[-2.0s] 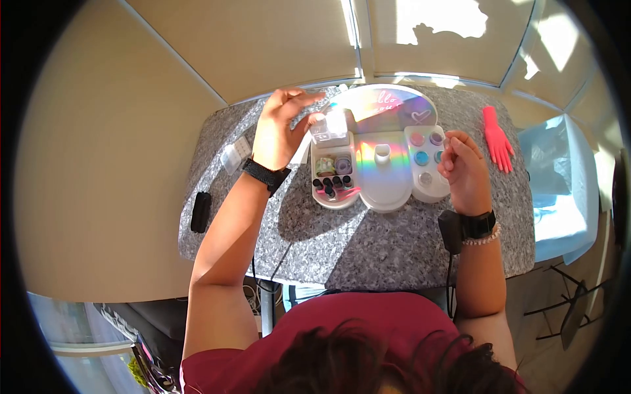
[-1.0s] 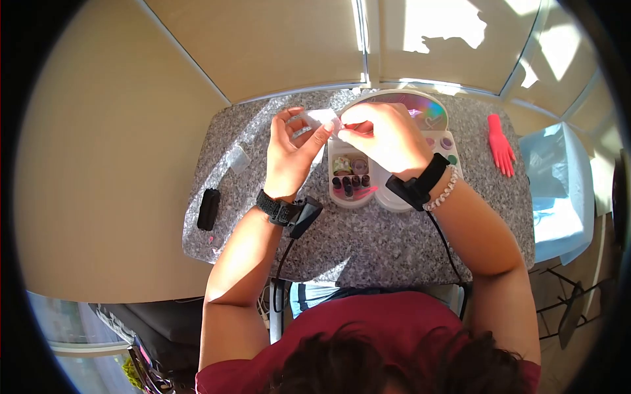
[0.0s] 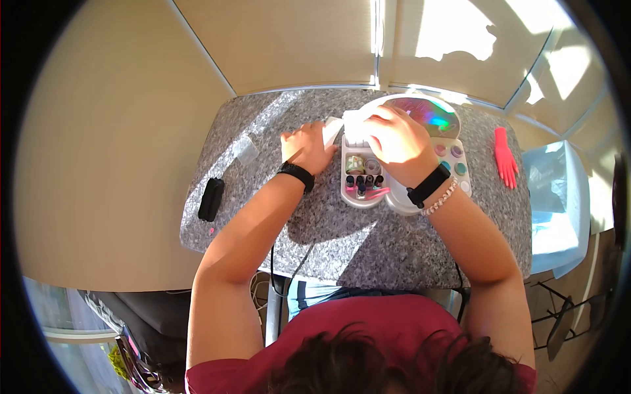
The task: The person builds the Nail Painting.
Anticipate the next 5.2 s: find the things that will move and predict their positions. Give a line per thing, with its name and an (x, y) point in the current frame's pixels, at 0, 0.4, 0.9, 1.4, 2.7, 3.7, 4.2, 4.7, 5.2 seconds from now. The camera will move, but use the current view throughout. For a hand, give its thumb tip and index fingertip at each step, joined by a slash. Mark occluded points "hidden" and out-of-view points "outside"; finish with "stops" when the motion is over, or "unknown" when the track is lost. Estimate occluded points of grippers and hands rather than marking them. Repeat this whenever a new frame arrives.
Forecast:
long nail sticker sheet: (331, 131) (317, 114) (381, 155) (406, 159) (409, 132) hidden hidden hidden hidden
small clear plastic packet: (245, 151) (245, 151) (243, 145) (262, 142) (359, 131) hidden hidden hidden hidden
left hand: (330, 143)/(321, 127) (305, 126)/(302, 121) (251, 151)/(239, 130) (252, 129)/(250, 120) (354, 132)/(352, 120) (289, 154)/(283, 144) (325, 145)/(320, 137) (324, 122)/(326, 124) (326, 114)/(327, 96)
right hand: (374, 131)/(363, 126) (377, 134)/(376, 125) (405, 154)/(407, 147) (428, 158)/(430, 150) (424, 132)/(424, 126) (396, 140)/(403, 112) (480, 143)/(478, 134) (482, 146)/(479, 140) (481, 148)/(477, 141)

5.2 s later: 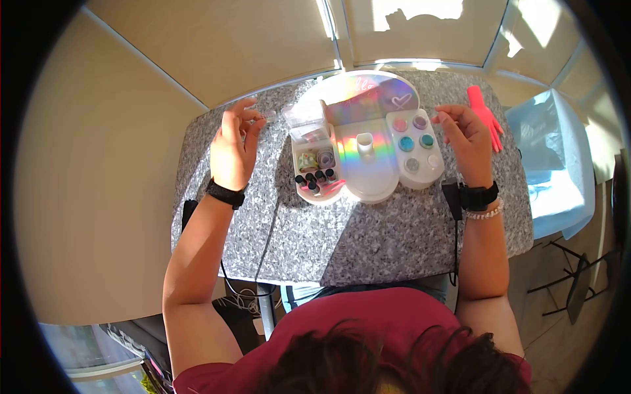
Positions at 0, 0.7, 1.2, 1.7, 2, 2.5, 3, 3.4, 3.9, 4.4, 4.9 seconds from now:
pink practice hand: (485, 115) (485, 115) (483, 114) (426, 114) (375, 145) (368, 141) (371, 144) (373, 141) stops
holographic nail salon station: (363, 141) (363, 141) (363, 141) (370, 146) (366, 146) (365, 146) (365, 147) (364, 139) (368, 134) (370, 129) (370, 129)
small clear sticker strip: (270, 118) (308, 134) hidden hidden hidden hidden hidden hidden hidden hidden hidden
left hand: (260, 120)/(255, 102) (300, 145)/(304, 140) (285, 149)/(279, 118) (310, 179)/(295, 139) (314, 184)/(295, 145) (314, 184)/(296, 146) (314, 184)/(295, 145) (312, 170)/(293, 134) (272, 161)/(282, 156) (202, 165)/(214, 170) (232, 157)/(241, 180)
right hand: (442, 114)/(438, 107) (452, 111)/(448, 104) (478, 138)/(491, 115) (443, 150)/(453, 107) (395, 177)/(392, 142) (390, 182)/(375, 154) (379, 185)/(373, 157) (379, 177)/(378, 147) (449, 132)/(442, 128) (476, 136)/(468, 143) (481, 135)/(479, 159)

